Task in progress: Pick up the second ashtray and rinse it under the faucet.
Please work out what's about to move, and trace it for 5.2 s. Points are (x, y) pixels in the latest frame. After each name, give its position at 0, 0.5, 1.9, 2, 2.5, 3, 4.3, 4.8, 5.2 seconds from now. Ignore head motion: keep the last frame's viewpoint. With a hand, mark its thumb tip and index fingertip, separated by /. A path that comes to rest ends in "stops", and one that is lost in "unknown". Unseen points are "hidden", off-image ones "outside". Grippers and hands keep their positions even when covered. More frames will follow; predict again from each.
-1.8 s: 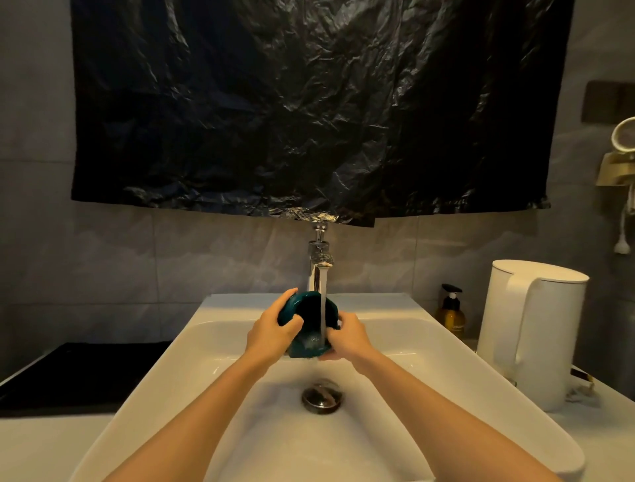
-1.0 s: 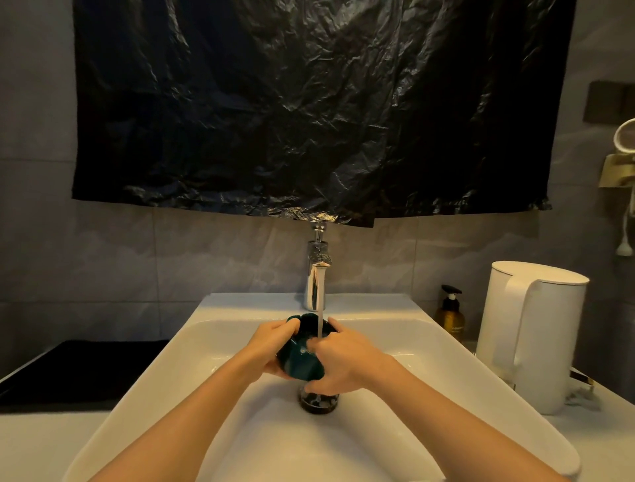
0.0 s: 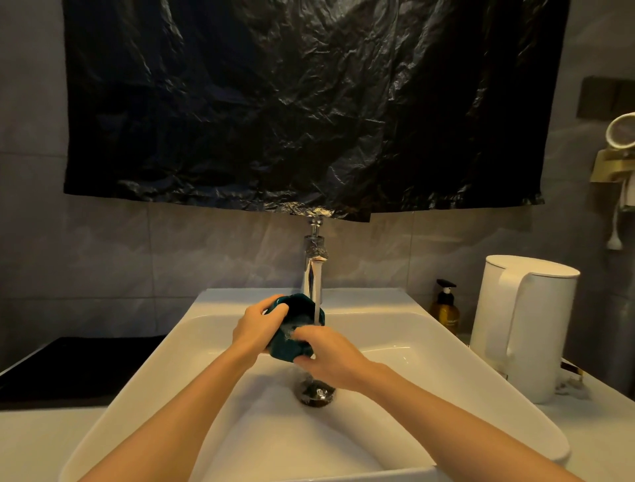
dark teal ashtray: (295, 328) (293, 338) (296, 319) (299, 315) (295, 344) (293, 350) (294, 347) (301, 332) (301, 346)
left hand: (285, 304)/(289, 296) (285, 307)/(286, 300) (285, 324)/(298, 282) (282, 332)/(298, 291) (279, 321)/(286, 327) (286, 320)/(289, 327) (288, 318)/(290, 328) (295, 305)/(292, 296) (296, 314)/(300, 318)
right hand: (295, 354)/(292, 344) (308, 356)/(304, 343) (297, 330)/(297, 302) (295, 325)/(298, 301) (316, 341)/(300, 319) (309, 364)/(298, 334) (312, 331)/(311, 335) (303, 342)/(297, 332) (316, 341)/(322, 347)

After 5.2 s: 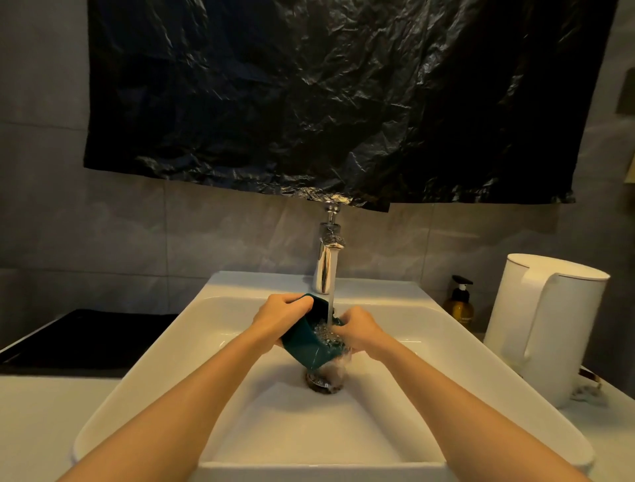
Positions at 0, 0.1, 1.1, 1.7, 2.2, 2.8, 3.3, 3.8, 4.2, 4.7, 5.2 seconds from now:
dark teal ashtray: (313, 333) (311, 333) (319, 318) (313, 325) (313, 329) (311, 324) (313, 324) (312, 320) (307, 318) (311, 324) (313, 329)
left hand: (309, 300)/(314, 305) (307, 300)/(309, 308) (326, 306)/(312, 286) (305, 302)/(314, 286) (307, 304)/(321, 290) (306, 300)/(313, 287) (307, 298)/(316, 282) (314, 290)/(306, 270) (304, 294)/(305, 280) (309, 295)/(314, 283) (310, 299)/(317, 299)
right hand: (328, 329)/(333, 336) (329, 339)/(321, 332) (321, 316)/(321, 320) (332, 330)/(331, 326) (333, 317)/(331, 323) (322, 333)/(318, 327) (327, 315)/(325, 320) (327, 314)/(324, 320) (316, 335)/(310, 325) (327, 330)/(322, 317) (328, 315)/(328, 326)

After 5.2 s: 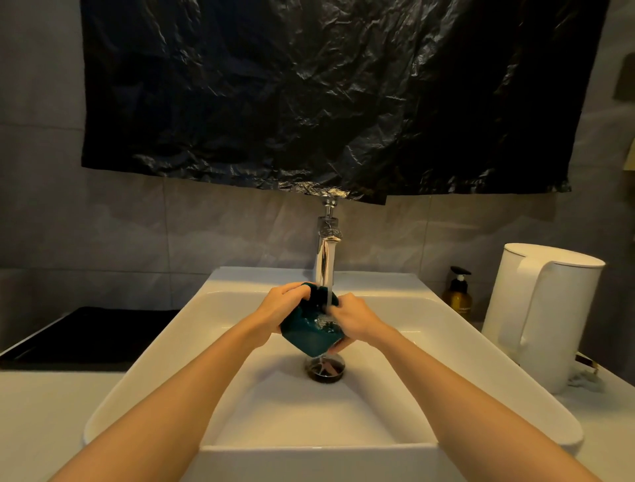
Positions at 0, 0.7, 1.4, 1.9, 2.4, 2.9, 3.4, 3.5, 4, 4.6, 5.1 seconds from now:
dark teal ashtray: (313, 321) (312, 322) (332, 319) (344, 322) (334, 344) (340, 308) (323, 304) (331, 303) (321, 301) (336, 298) (332, 292)
left hand: (308, 291)/(316, 291) (307, 298)/(317, 281) (335, 323)/(325, 307) (323, 324)/(336, 310) (334, 309)/(326, 309) (337, 324)/(336, 314) (304, 289)/(304, 298) (311, 299)/(316, 301) (302, 302)/(307, 296) (327, 309)/(325, 293) (321, 311)/(320, 281)
right hand: (327, 306)/(327, 318) (331, 320)/(329, 322) (337, 297)/(341, 302) (350, 297)/(355, 303) (336, 312)/(337, 318) (361, 294)/(360, 294) (340, 291)/(345, 282) (351, 289)/(356, 279) (329, 296)/(339, 282) (353, 293)/(360, 285) (349, 301)/(355, 289)

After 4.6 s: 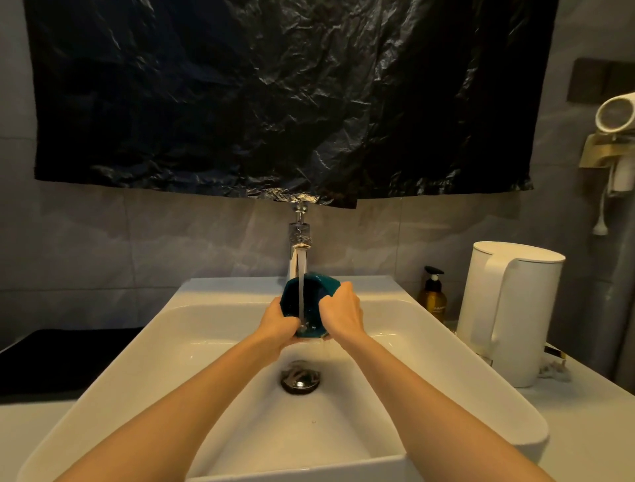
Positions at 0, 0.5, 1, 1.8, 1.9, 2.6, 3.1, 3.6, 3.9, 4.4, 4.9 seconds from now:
dark teal ashtray: (310, 305) (306, 300) (305, 325) (316, 299) (316, 299) (288, 304) (307, 312) (308, 309) (311, 309) (304, 311) (301, 313)
left hand: (301, 318)/(299, 301) (294, 320)/(293, 289) (286, 314)/(295, 297) (288, 287)/(297, 308) (290, 285)/(309, 303) (285, 275)/(289, 286) (305, 282)/(309, 291) (305, 283)/(310, 293) (311, 288)/(314, 292) (296, 282)/(303, 289) (296, 285)/(300, 289)
right hand: (326, 299)/(333, 291) (322, 308)/(329, 296) (327, 308)/(324, 302) (332, 306)/(328, 273) (322, 306)/(323, 273) (293, 276)/(299, 274) (306, 280)/(295, 300) (309, 278)/(300, 294) (312, 279)/(297, 304) (304, 284)/(301, 282) (293, 281)/(299, 277)

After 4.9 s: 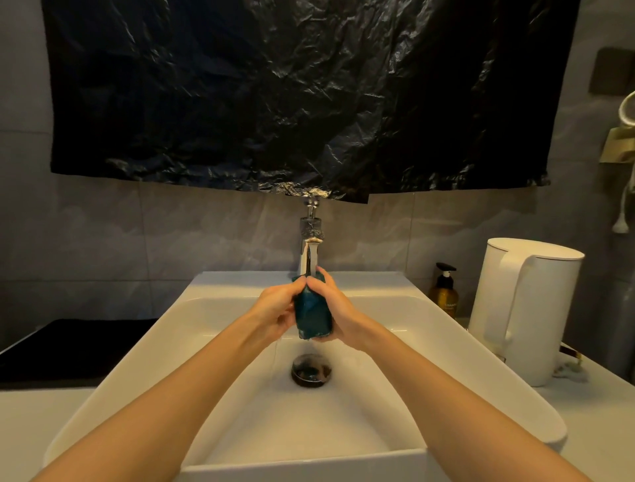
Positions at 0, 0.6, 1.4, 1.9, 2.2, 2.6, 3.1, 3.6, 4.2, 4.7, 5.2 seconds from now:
left hand: (308, 279)/(311, 283) (314, 268)/(324, 282) (312, 278)/(322, 282) (310, 277)/(319, 278) (307, 272)/(315, 277) (306, 273)/(316, 277) (318, 279)/(324, 283) (326, 294)/(332, 289) (325, 297)/(331, 293) (311, 271)/(317, 281) (302, 273)/(315, 279)
right hand: (305, 276)/(310, 271) (310, 268)/(307, 271) (310, 275)/(311, 268) (310, 268)/(309, 270) (309, 269)/(305, 270) (317, 268)/(309, 267) (320, 270)/(311, 270) (314, 272)/(302, 285) (312, 272)/(304, 283) (303, 278)/(304, 267) (302, 282)/(305, 268)

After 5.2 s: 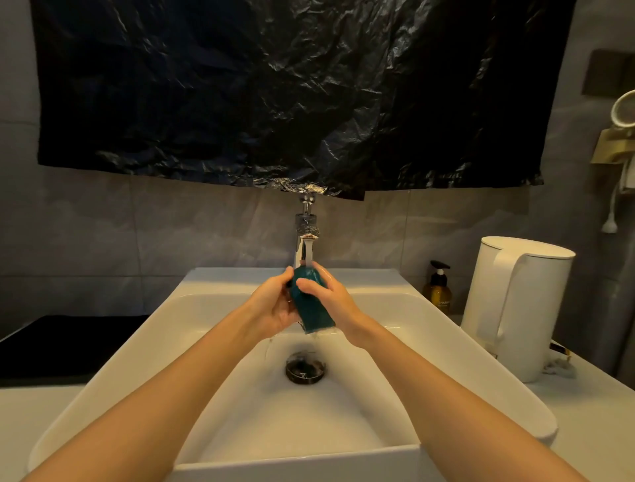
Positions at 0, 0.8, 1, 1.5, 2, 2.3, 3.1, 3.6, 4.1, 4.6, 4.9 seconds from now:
dark teal ashtray: (312, 300) (310, 300) (311, 302) (314, 299) (315, 298) (311, 299) (316, 301) (306, 301) (297, 304) (297, 305) (302, 307)
left hand: (297, 270)/(310, 276) (307, 272)/(317, 278) (310, 271)/(320, 278) (306, 273)/(318, 277) (306, 272)/(314, 274) (306, 267)/(315, 274) (319, 282)/(326, 285) (296, 268)/(306, 276) (286, 264)/(296, 282) (287, 268)/(297, 285) (292, 270)/(304, 287)
right hand: (297, 279)/(300, 264) (304, 273)/(299, 278) (307, 266)/(301, 283) (307, 268)/(307, 265) (310, 270)/(308, 259) (307, 273)/(307, 257) (310, 264)/(306, 270) (298, 272)/(300, 263) (292, 280)/(297, 263) (292, 293)/(295, 268) (292, 292)/(300, 273)

